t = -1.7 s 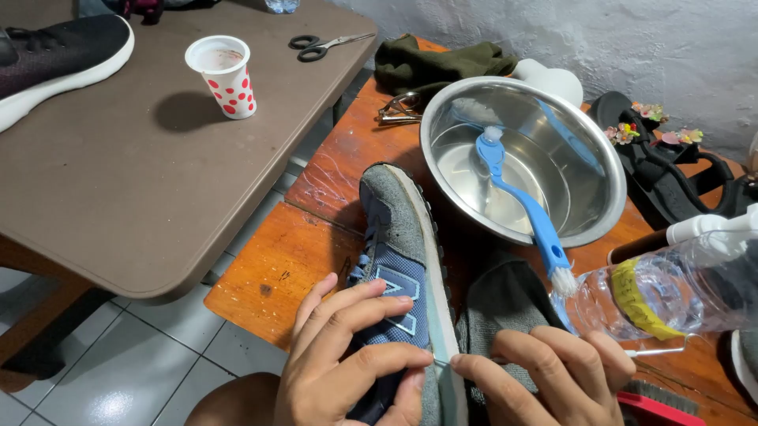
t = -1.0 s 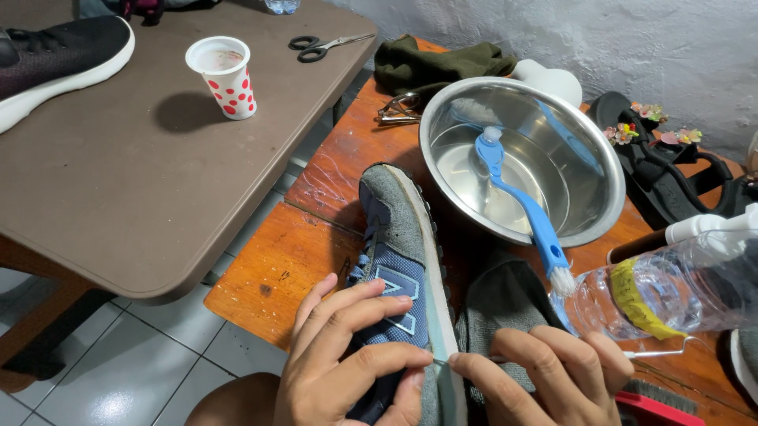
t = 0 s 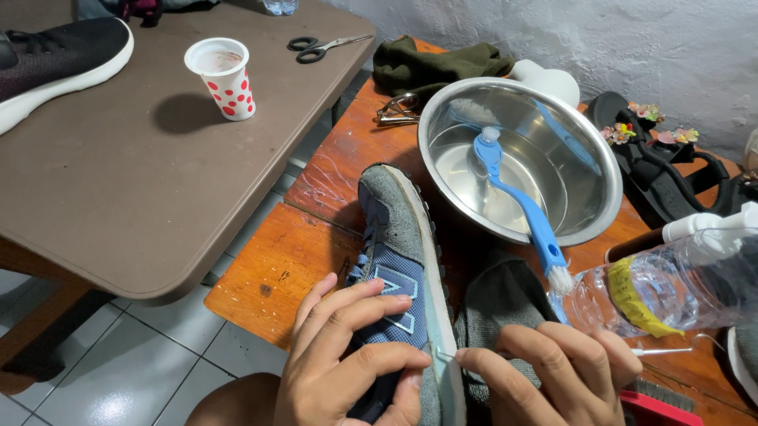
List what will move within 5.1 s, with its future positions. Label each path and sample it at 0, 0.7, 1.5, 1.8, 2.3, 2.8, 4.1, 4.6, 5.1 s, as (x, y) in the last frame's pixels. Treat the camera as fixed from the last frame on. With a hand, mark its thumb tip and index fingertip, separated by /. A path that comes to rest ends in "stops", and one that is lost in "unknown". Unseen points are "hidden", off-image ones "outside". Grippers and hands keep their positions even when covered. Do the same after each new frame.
blue and gray sneaker: (403, 296) (403, 293) (403, 295) (403, 294) (404, 293) (403, 294) (417, 316) (443, 344) (441, 355)
double-ended metal pick: (568, 355) (567, 354) (559, 357) (555, 357) (556, 353) (569, 350) (607, 382) (593, 406) outside
left hand: (415, 355)/(425, 363) (413, 352)/(428, 361) (415, 354)/(426, 362) (414, 355)/(427, 361) (414, 355)/(428, 361) (414, 355)/(428, 361) (449, 411)/(442, 388) (438, 379)/(441, 343) (464, 374)/(432, 311)
right hand: (495, 357)/(464, 350) (494, 353)/(463, 351) (492, 362)/(461, 351) (491, 360)/(460, 350) (489, 360)/(457, 344) (498, 355)/(463, 340) (544, 402)/(526, 393) (548, 419)/(522, 402) outside

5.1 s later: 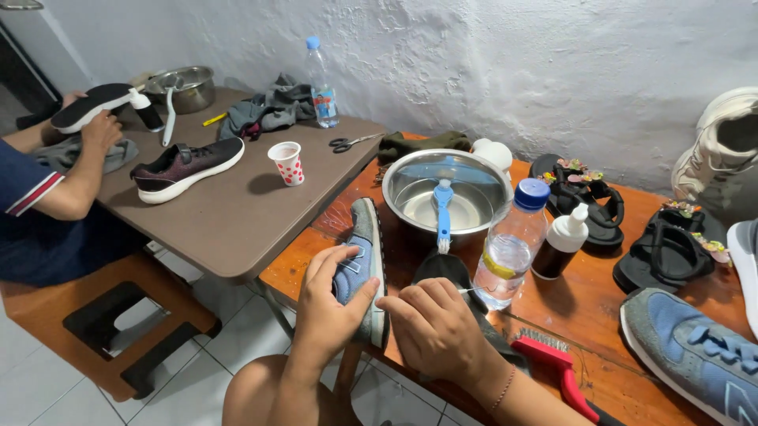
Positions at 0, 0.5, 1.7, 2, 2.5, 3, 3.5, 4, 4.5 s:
blue and gray sneaker: (361, 272) (361, 273) (364, 280) (365, 287) (365, 282) (359, 292) (362, 292) stops
double-ended metal pick: (432, 299) (440, 304) (433, 308) (434, 303) (419, 284) (409, 264) (419, 269) (426, 271) (421, 268)
left hand: (371, 281)/(358, 251) (380, 267)/(340, 237) (386, 275)/(347, 252) (380, 266)/(347, 242) (369, 243)/(355, 225) (365, 271)/(350, 242) (368, 285)/(369, 253) (363, 297)/(371, 253) (369, 296)/(376, 257)
right hand: (395, 310)/(382, 302) (407, 305)/(390, 289) (399, 310)/(384, 297) (396, 304)/(382, 294) (392, 292)/(382, 287) (383, 271)/(375, 271) (383, 278)/(380, 288) (385, 285)/(395, 292) (386, 288)/(391, 288)

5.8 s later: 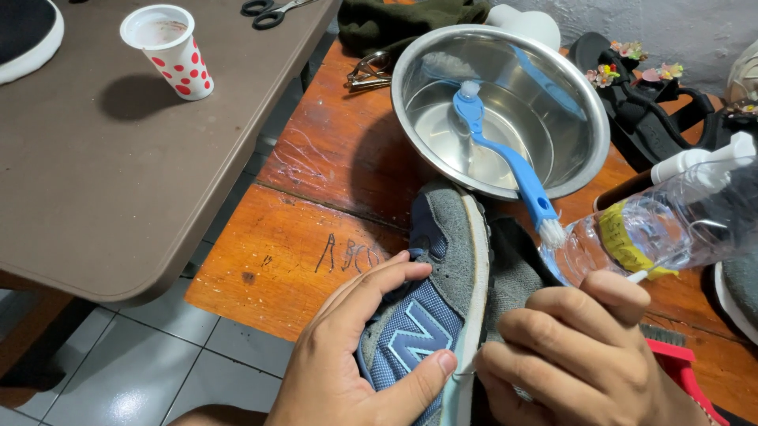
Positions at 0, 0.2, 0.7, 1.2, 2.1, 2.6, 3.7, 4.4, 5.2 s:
blue and gray sneaker: (426, 334) (426, 333) (426, 333) (425, 335) (426, 331) (421, 316) (425, 314) (426, 313) (418, 320)
double-ended metal pick: (563, 319) (562, 319) (553, 329) (565, 324) (566, 324) (571, 314) (584, 312) (584, 311) (662, 366)
left hand: (445, 363)/(429, 267) (444, 361)/(431, 268) (445, 363)/(431, 268) (444, 363)/(430, 269) (442, 365)/(422, 268) (444, 349)/(418, 263) (442, 327)/(418, 259) (442, 332)/(417, 261) (451, 395)/(371, 251)
right hand: (483, 350)/(495, 357) (480, 347)/(498, 356) (482, 362)/(490, 367) (484, 358)/(496, 357) (484, 360)/(501, 362) (485, 343)/(502, 353) (494, 311)/(515, 345) (485, 324)/(499, 336) outside/(515, 345)

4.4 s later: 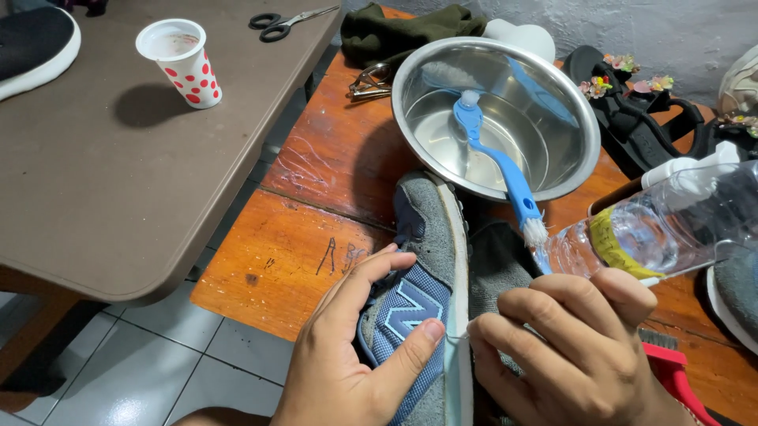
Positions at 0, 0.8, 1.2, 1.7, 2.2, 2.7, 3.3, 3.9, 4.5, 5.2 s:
blue and gray sneaker: (420, 310) (414, 319) (407, 349) (487, 297) (455, 266) (397, 334) (411, 325) stops
double-ended metal pick: (568, 308) (640, 357) (711, 374) outside (668, 389) (605, 349) (588, 333) (569, 317) (564, 311) (587, 305)
left hand: (435, 328)/(412, 261) (445, 391)/(369, 253) (425, 416)/(369, 286) (449, 333)/(450, 350) (386, 324)/(375, 335) (413, 402)/(356, 284) (421, 361)/(395, 278) (417, 353)/(398, 281) stops
right hand: (476, 321)/(490, 332) outside/(505, 340) outside/(555, 335) (657, 410)/(658, 387) outside/(638, 391) (506, 378)/(515, 372) (487, 337)/(491, 351) (472, 337)/(478, 342) (467, 338)/(480, 347) (481, 326)/(499, 346)

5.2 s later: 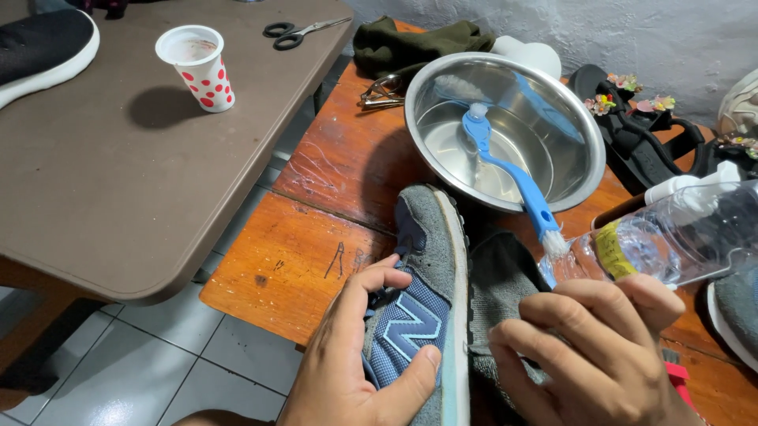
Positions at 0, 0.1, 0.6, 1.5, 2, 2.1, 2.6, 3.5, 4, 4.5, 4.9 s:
double-ended metal pick: (596, 311) (592, 319) (596, 319) (601, 315) (601, 317) (593, 322) (588, 324) (570, 337) (568, 332) (565, 337) (574, 322)
right hand: (491, 329)/(509, 350) (495, 334)/(508, 354) (500, 333)/(510, 358) (503, 332)/(514, 354) (504, 331)/(514, 358) (500, 334)/(510, 356) (497, 333)/(507, 357) (481, 354)/(487, 364) (475, 344)/(490, 358) (479, 350)/(488, 364) (478, 340)/(491, 353)

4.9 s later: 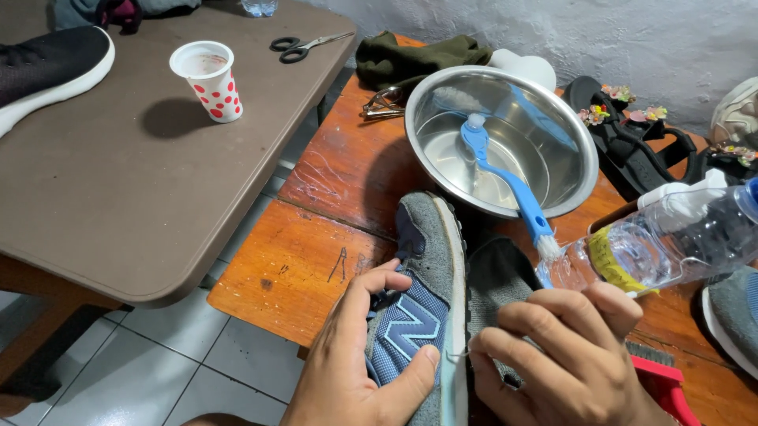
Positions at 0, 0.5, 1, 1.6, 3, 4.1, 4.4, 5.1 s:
double-ended metal pick: (566, 321) (560, 330) (557, 324) (553, 324) (547, 324) stops

